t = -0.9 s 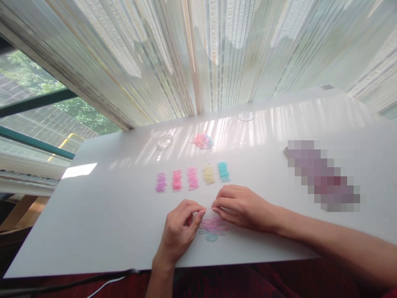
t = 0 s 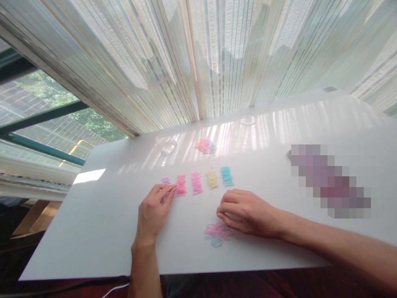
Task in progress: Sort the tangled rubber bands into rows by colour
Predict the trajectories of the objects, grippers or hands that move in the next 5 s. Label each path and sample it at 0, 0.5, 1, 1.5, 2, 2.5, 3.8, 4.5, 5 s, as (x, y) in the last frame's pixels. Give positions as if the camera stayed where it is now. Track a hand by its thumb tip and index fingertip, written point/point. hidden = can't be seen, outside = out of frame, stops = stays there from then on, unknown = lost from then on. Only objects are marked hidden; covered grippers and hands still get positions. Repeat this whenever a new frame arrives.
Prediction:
left hand: (173, 189)/(176, 187) (198, 229)/(202, 219) (204, 231)/(210, 231) (211, 223)/(214, 221) (209, 222)/(212, 222) (208, 220)/(211, 221) (211, 222)/(215, 222) (210, 223)/(215, 218) (209, 220)/(213, 218)
right hand: (220, 212)/(222, 218) (222, 224)/(222, 222) (221, 228)/(222, 228) (219, 221)/(220, 222) (219, 221)/(220, 221) (219, 217)/(222, 221) (219, 222)/(218, 221) (220, 217)/(221, 220) (220, 218)/(220, 219)

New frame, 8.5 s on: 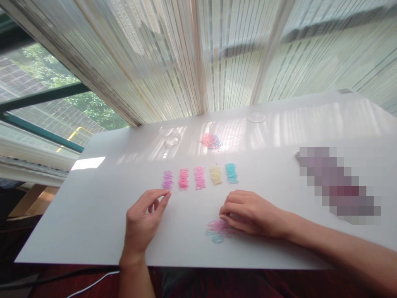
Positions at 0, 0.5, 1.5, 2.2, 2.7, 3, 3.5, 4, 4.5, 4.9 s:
purple rubber band: (172, 192) (167, 178) hidden hidden hidden hidden hidden hidden hidden hidden
purple rubber band: hidden hidden (216, 223) (217, 212) stops
left hand: (170, 196)/(171, 195) (162, 182)/(164, 180) (208, 226)/(213, 225) (212, 215)/(214, 215) stops
right hand: (223, 214)/(224, 219) (223, 215)/(225, 221) (221, 227)/(221, 223) (222, 211)/(223, 214) stops

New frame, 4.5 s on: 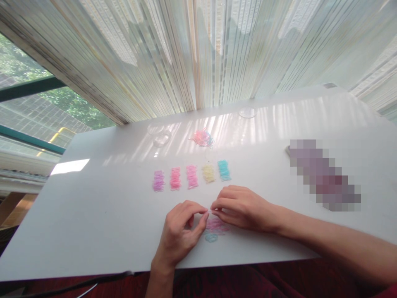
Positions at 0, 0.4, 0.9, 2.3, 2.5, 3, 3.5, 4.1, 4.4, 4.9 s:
light pink rubber band: hidden hidden hidden hidden hidden (207, 224) (210, 221) (208, 221) (210, 216) (212, 210)
left hand: (204, 214)/(206, 214) (205, 214)/(207, 215) (204, 214)/(207, 215) (154, 197)/(156, 191) (189, 223)/(193, 214) (198, 227)/(203, 228) (202, 227)/(207, 224) (201, 227)/(207, 226) (203, 220)/(207, 220) (205, 215)/(208, 213)
right hand: (215, 211)/(214, 212) (215, 212)/(215, 214) (217, 210)/(217, 213) (216, 208)/(217, 214) (217, 207)/(216, 213) (217, 227)/(217, 223) (215, 221)/(216, 221) (214, 228)/(212, 222) (215, 217)/(217, 218) (217, 209)/(218, 213)

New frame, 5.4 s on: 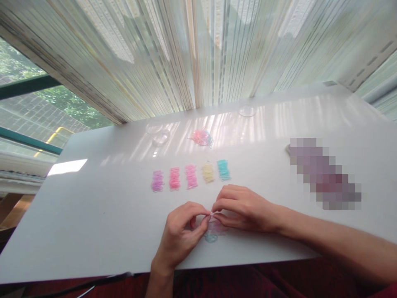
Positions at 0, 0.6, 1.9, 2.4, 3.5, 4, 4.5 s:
light pink rubber band: (212, 214) (211, 212) (210, 212) (211, 210) (212, 211) (209, 206) (191, 183)
left hand: (206, 216)/(209, 216) (205, 215)/(207, 217) (204, 215)/(206, 219) (207, 215)/(210, 213) (207, 215)/(210, 213) (201, 208)/(205, 208) (186, 186)/(187, 184)
right hand: (215, 215)/(214, 215) (216, 211)/(216, 214) (216, 210)/(216, 214) (215, 212)/(215, 215) (214, 213)/(220, 215) (216, 206)/(218, 209) (216, 206)/(219, 209)

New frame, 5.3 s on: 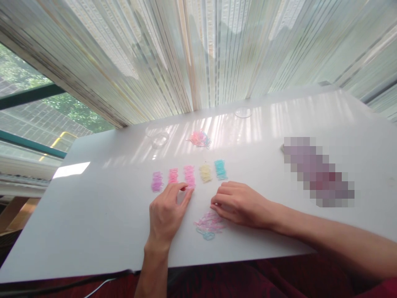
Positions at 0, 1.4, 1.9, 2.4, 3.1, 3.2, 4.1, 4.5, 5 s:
pale pink rubber band: hidden (209, 217) (210, 208) stops
left hand: (189, 188)/(187, 187) (203, 222)/(206, 218) (204, 213)/(207, 212) (204, 213)/(206, 209) (204, 213)/(207, 211) (203, 213)/(207, 212) (203, 213)/(206, 213) (203, 212)/(206, 212) (202, 212)/(204, 209)
right hand: (213, 205)/(217, 209) (214, 217)/(215, 219) (214, 205)/(217, 210) (214, 206)/(215, 211) (212, 208)/(214, 210) (212, 209)/(213, 210) (213, 209)/(211, 210) (212, 209)/(210, 206) (212, 205)/(212, 208)

